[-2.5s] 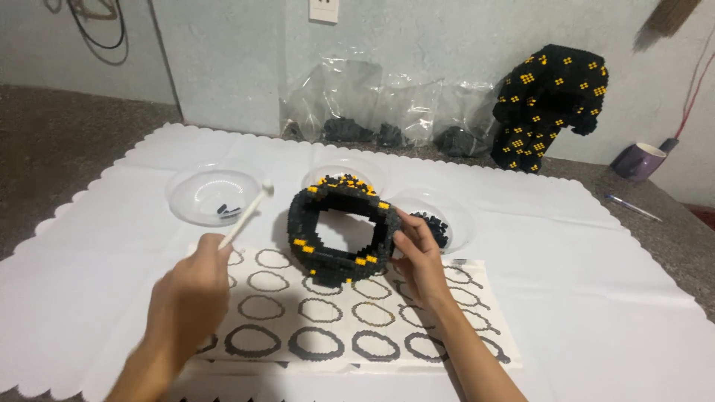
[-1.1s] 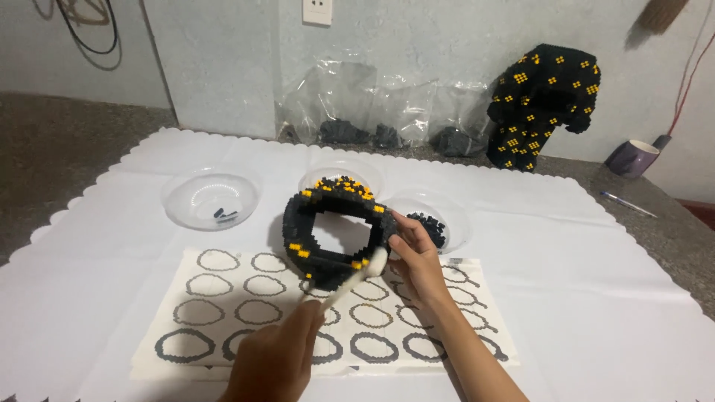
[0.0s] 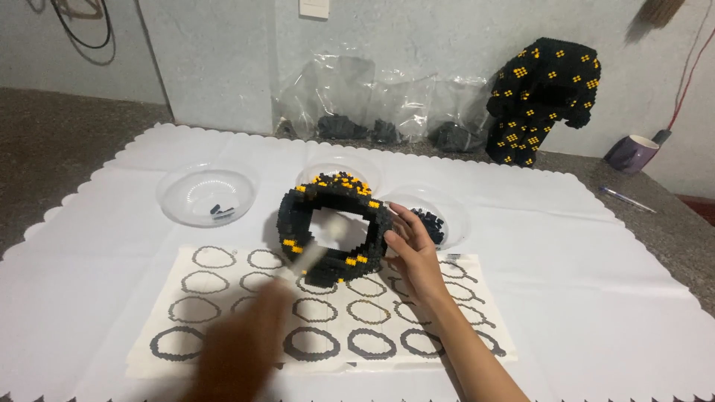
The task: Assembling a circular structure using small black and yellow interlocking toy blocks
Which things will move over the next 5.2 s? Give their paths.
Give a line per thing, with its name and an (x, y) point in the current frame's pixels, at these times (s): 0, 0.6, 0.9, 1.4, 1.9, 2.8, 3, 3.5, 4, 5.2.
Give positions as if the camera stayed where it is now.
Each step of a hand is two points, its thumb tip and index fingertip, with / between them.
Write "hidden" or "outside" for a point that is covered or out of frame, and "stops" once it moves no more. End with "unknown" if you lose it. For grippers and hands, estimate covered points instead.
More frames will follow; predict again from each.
small white mallet: (304, 261) (235, 235) (235, 235) (235, 235) hidden hidden hidden hidden hidden hidden
small black block: hidden hidden hidden hidden hidden hidden (410, 213) (422, 207) (416, 210) (387, 202)
left hand: (277, 315)/(279, 303) (245, 255)/(227, 230) (306, 200)/(297, 174) (284, 201)/(295, 178) (291, 221)/(295, 187) stops
right hand: (386, 233)/(390, 206) (385, 229)/(389, 203) (373, 234)/(386, 198) (375, 247)/(386, 198) (395, 226)/(400, 201) (408, 226)/(404, 213) (409, 219)/(408, 206) (425, 215)/(422, 198) (417, 216)/(419, 204) (390, 205)/(386, 199)

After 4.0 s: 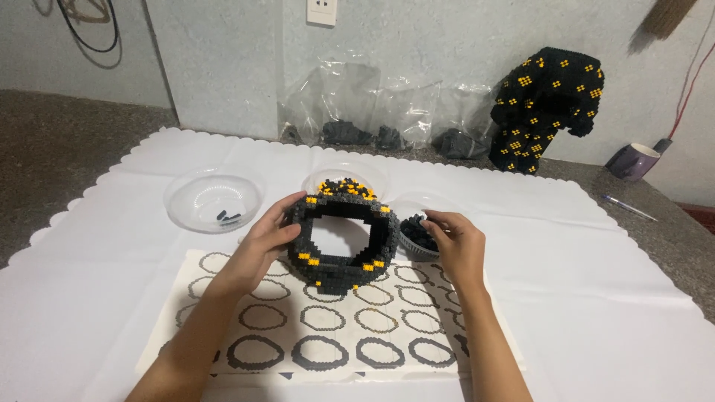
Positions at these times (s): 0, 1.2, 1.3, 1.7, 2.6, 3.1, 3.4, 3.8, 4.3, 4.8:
black and yellow block ring: (341, 242) (343, 244) (342, 244) (334, 239) (318, 232) stops
small black block: (425, 218) (399, 211) (403, 213) (426, 209) (421, 205) (422, 209) stops
left hand: (302, 226)/(305, 194) (301, 228)/(305, 195) (300, 228)/(303, 196) (292, 220)/(295, 194) (272, 215)/(270, 192) (273, 215)/(269, 192) (274, 213)/(273, 189) (277, 213)/(279, 182) (271, 210)/(277, 187) (270, 210)/(278, 190)
right hand: (426, 224)/(428, 212) (402, 214)/(398, 207) (409, 212)/(403, 208) (435, 210)/(423, 209) (424, 212)/(423, 204) (421, 215)/(425, 204) stops

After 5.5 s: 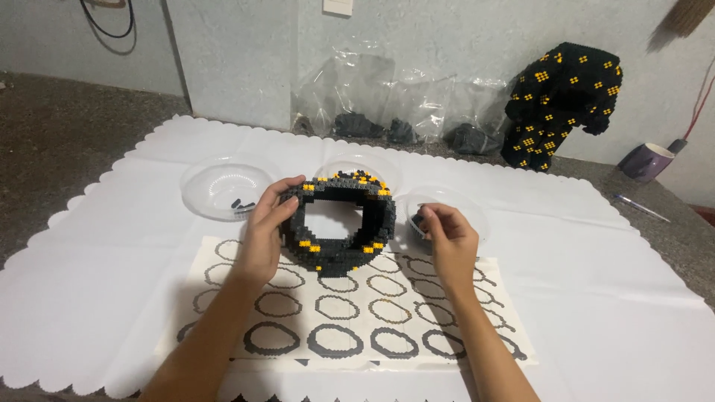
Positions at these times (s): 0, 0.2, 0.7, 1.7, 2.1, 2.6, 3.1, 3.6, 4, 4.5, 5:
small black block: (422, 209) (417, 221) (403, 235) (404, 233) (405, 232) (400, 236) (300, 235) stops
right hand: (425, 212)/(422, 208) (421, 221)/(415, 218) (408, 236)/(400, 234) (410, 233)/(404, 229) (410, 234)/(405, 230) (402, 243)/(401, 233) (302, 242)/(306, 234) (302, 243)/(311, 227) (304, 241)/(311, 230) stops

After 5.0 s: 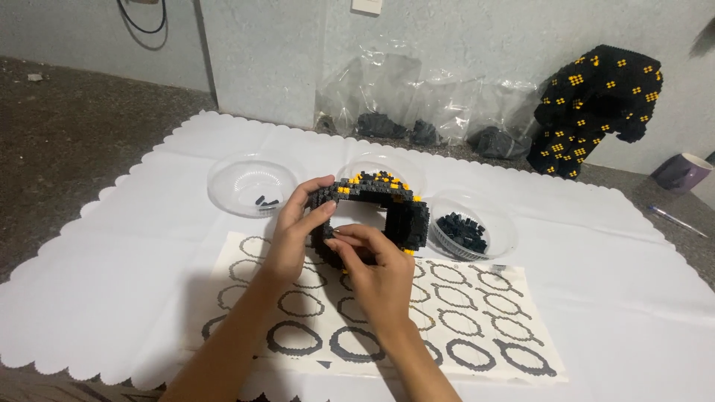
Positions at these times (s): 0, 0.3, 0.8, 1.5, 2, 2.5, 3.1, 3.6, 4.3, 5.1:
small white mallet: hidden hidden hidden hidden (276, 254) (265, 244) (301, 263) (287, 264) (280, 274) (263, 251)
left hand: (333, 204)/(332, 178) (333, 204)/(331, 178) (332, 203)/(330, 177) (333, 206)/(336, 179) (273, 280)/(265, 272) (254, 278)/(247, 302) (283, 300)/(281, 292) (265, 303)/(263, 300) (263, 318)/(260, 317) (254, 291)/(254, 292)
right hand: (331, 240)/(337, 230) (332, 242)/(341, 230) (329, 240)/(343, 221) (414, 221)/(423, 189) stops

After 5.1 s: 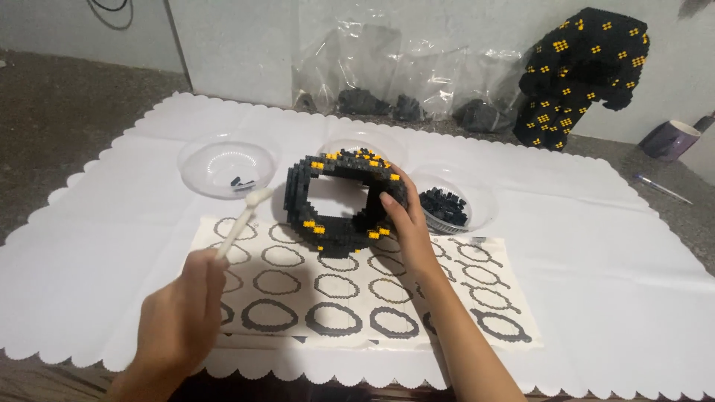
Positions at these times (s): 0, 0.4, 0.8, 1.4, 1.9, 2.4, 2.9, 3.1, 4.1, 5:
black and yellow block ring: (344, 204) (347, 205) (348, 204) (325, 202) (338, 208) (338, 206) (374, 209) (391, 201) (354, 205) (345, 222)
small white mallet: (235, 231) (236, 236) (251, 261) (248, 263) (245, 265) (245, 265) hidden hidden hidden hidden
small black block: hidden hidden hidden hidden hidden hidden hidden (322, 183) (306, 163) (308, 171)
left hand: (219, 269)/(221, 271) (214, 257)/(213, 281) (229, 258)/(211, 291) (429, 179)/(439, 164) (450, 214)/(451, 213) (447, 215)/(448, 216) (360, 191)/(375, 186) (315, 190)/(319, 183) (296, 169)/(303, 158) (307, 178)/(315, 161)
right hand: (385, 196)/(391, 165) (388, 193)/(393, 166) (389, 195)/(394, 167) (390, 202)/(395, 176) (383, 193)/(395, 169) (381, 191)/(395, 164) (412, 195)/(419, 172) (437, 198)/(439, 177) (410, 206)/(387, 193) (382, 228)/(385, 198)

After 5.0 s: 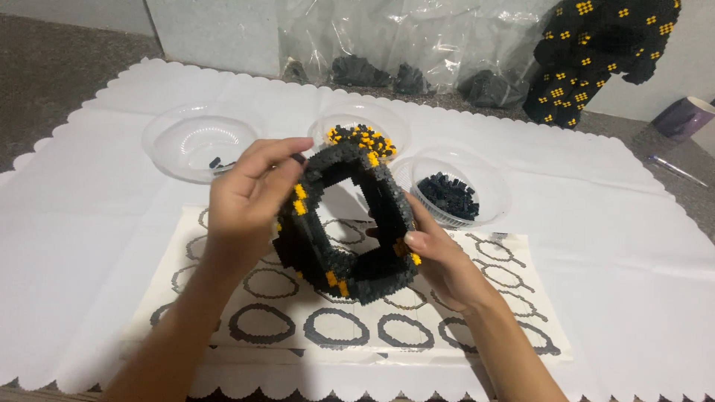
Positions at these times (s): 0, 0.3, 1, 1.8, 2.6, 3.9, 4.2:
small black block: (298, 159) (303, 167) (314, 175) (315, 176) (305, 175) stops
left hand: (297, 168)/(307, 145) (306, 174)/(307, 147) (312, 185)/(304, 174) (314, 186)/(305, 178) (300, 175)/(297, 183) stops

